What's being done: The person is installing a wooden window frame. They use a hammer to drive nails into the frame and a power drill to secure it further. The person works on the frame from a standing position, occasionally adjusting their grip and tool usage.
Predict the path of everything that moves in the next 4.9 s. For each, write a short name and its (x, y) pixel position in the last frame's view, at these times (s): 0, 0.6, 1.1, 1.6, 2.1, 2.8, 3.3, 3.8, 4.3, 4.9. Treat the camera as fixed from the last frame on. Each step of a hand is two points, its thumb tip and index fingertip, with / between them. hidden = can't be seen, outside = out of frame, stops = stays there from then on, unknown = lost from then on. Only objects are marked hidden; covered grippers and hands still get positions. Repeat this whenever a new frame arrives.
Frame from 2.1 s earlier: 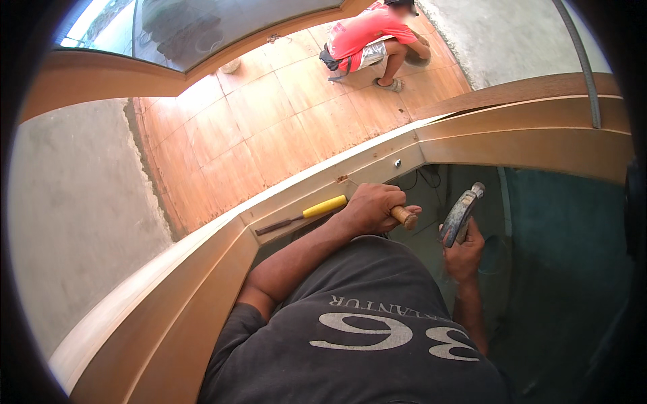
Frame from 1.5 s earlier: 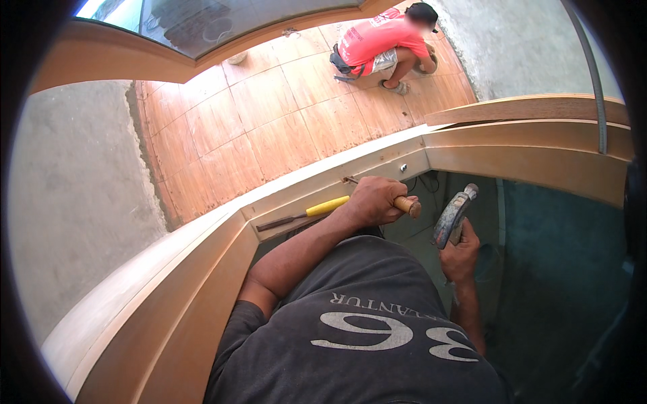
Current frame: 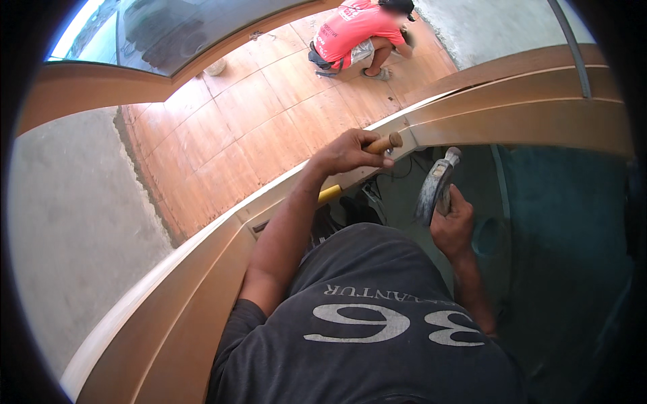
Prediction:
claw hammer: (438, 182) (442, 196) (437, 196) (433, 197) (431, 196) (431, 196) (437, 196) (437, 197) (395, 166) (361, 166)
wooden-handled chisel: (374, 148) (347, 118) (353, 129) (332, 132) (356, 141) (334, 133) (335, 133) (328, 133) (337, 149) (329, 153)
left hand: (391, 161)/(386, 153) (370, 116)/(357, 132) (376, 132)/(364, 145) (357, 127)/(354, 143) (375, 146)/(366, 155) (360, 132)/(357, 136) (356, 139)/(352, 139) (349, 135)/(344, 139) (357, 156)/(353, 155) (360, 166)/(355, 160)
right hand: (432, 199)/(438, 198) (435, 212)/(439, 211) (430, 214)/(436, 214) (427, 216)/(435, 216) (425, 216)/(435, 215) (425, 215)/(435, 214) (429, 217)/(439, 216) (430, 217)/(439, 216) (413, 196)/(420, 167) (383, 190)/(384, 160)

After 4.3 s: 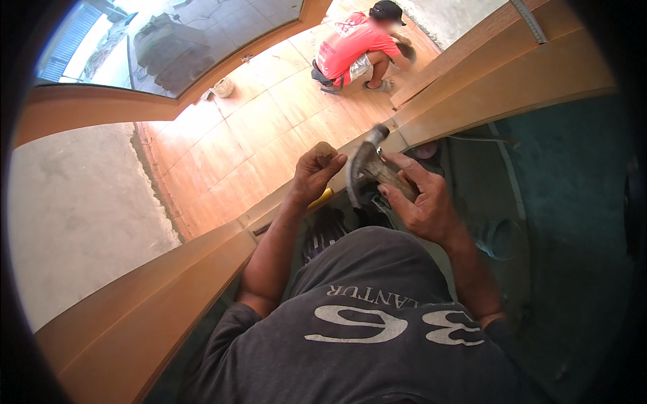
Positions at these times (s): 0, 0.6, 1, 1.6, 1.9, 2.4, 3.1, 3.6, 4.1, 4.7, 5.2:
claw hammer: (366, 162) (333, 164) (404, 167) (407, 174) (406, 176) (354, 168) (408, 176) (435, 191) (447, 197) (447, 201) (430, 196)
wooden-handled chisel: (322, 156) (316, 160) (312, 163) (301, 148) (320, 153) (312, 151) (301, 149) (281, 110) (377, 148) (313, 152) (316, 163)
left hand: (342, 160)/(339, 160) (345, 169)/(341, 165) (336, 165)/(329, 173) (318, 140)/(314, 150) (343, 152)/(336, 163) (362, 174)/(361, 167) (314, 131)/(315, 149) (305, 100)/(306, 119) (381, 156)/(378, 147) (324, 161)/(316, 157) (324, 177)/(318, 173)
right hand: (386, 189)/(390, 160) (355, 184)/(356, 157) (412, 193)/(414, 171) (415, 201)/(417, 185) (413, 203)/(416, 186) (373, 190)/(375, 165) (415, 202)/(419, 183) (438, 214)/(442, 200) (450, 216)/(451, 212) (446, 220)/(446, 216) (434, 215)/(436, 211)

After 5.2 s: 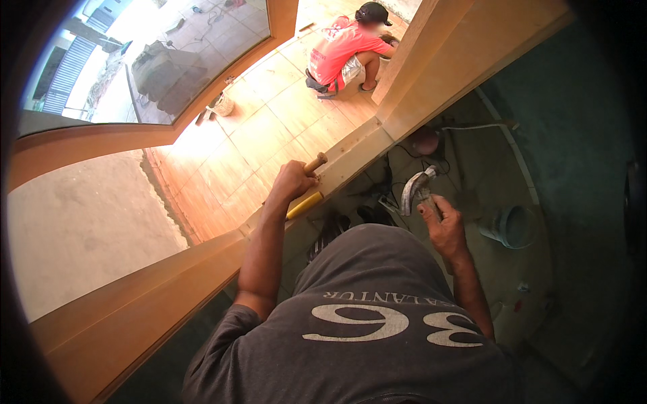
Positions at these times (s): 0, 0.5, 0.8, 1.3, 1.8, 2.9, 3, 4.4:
claw hammer: (418, 187) (406, 190) (361, 188) (331, 179) (327, 177) (350, 175) (356, 177) (296, 311)
wooden-handled chisel: (307, 169) (305, 166) (307, 164) (305, 167) (304, 167) (302, 166) (302, 166) (301, 333)
left hand: (317, 182)/(311, 178) (314, 181)/(315, 175) (311, 180)/(317, 174) (308, 178)/(315, 173) (313, 174)/(311, 172) (305, 173)/(305, 171) (304, 173)/(304, 170) (308, 302)/(297, 304)
right hand: (423, 206)/(426, 202) (411, 208)/(414, 199) (369, 200)/(367, 188) (337, 192)/(342, 188) (335, 190)/(341, 188) (354, 190)/(357, 185) (359, 190)/(361, 184) (377, 206)/(369, 189)

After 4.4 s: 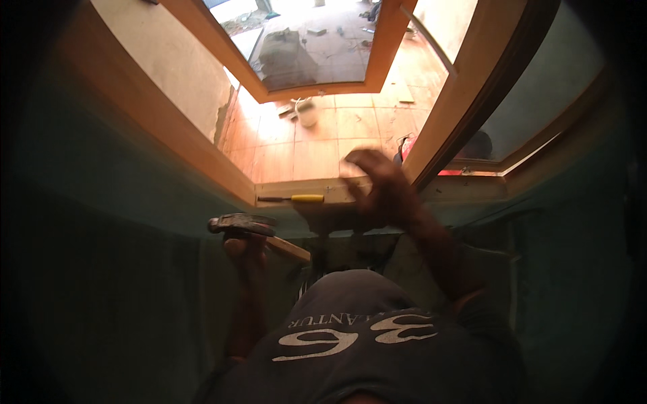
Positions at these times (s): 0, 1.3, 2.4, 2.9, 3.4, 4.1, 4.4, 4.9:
claw hammer: (248, 226) (221, 253) (227, 258) (221, 270) (213, 272) stops
wooden-handled chisel: (236, 245) (213, 263) (215, 265) (207, 279) (200, 281) (208, 285) stops
wood-framed glass window sash: (301, 38) (301, 38) (285, 85) (292, 88) (301, 88) (320, 84) (324, 86) (333, 91)
thin metal strip: (430, 40) (414, 16) (446, 68) (215, 246) (215, 260) (210, 266) stops
left hand: (260, 227)/(252, 224) (211, 256)/(222, 247) (241, 266)/(233, 261) (241, 282)/(241, 264) (228, 269)/(222, 262) (230, 273)/(222, 269) stops
right hand: (349, 180)/(349, 163) (421, 35)/(425, 36) (462, 110)/(468, 93) (244, 261)/(242, 252) (342, 178)/(348, 174) (332, 166)/(337, 168) (336, 171)/(339, 173) (339, 177)/(343, 179)

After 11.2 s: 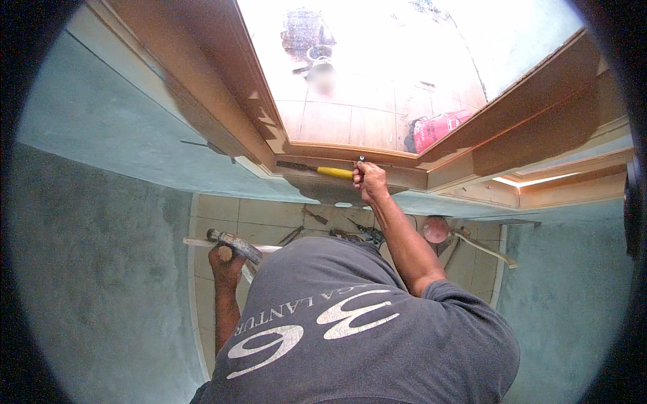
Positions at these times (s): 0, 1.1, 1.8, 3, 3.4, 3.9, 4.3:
wood-framed glass window sash: (379, 69) (383, 66) (379, 63) (377, 66) (385, 57) (388, 62) (385, 53)
right hand: (359, 163)/(356, 165) (355, 163)/(357, 167) (356, 163)/(357, 167) (358, 150)/(356, 162) (361, 142)/(358, 154) (363, 149)/(360, 160) (364, 131)/(360, 143)

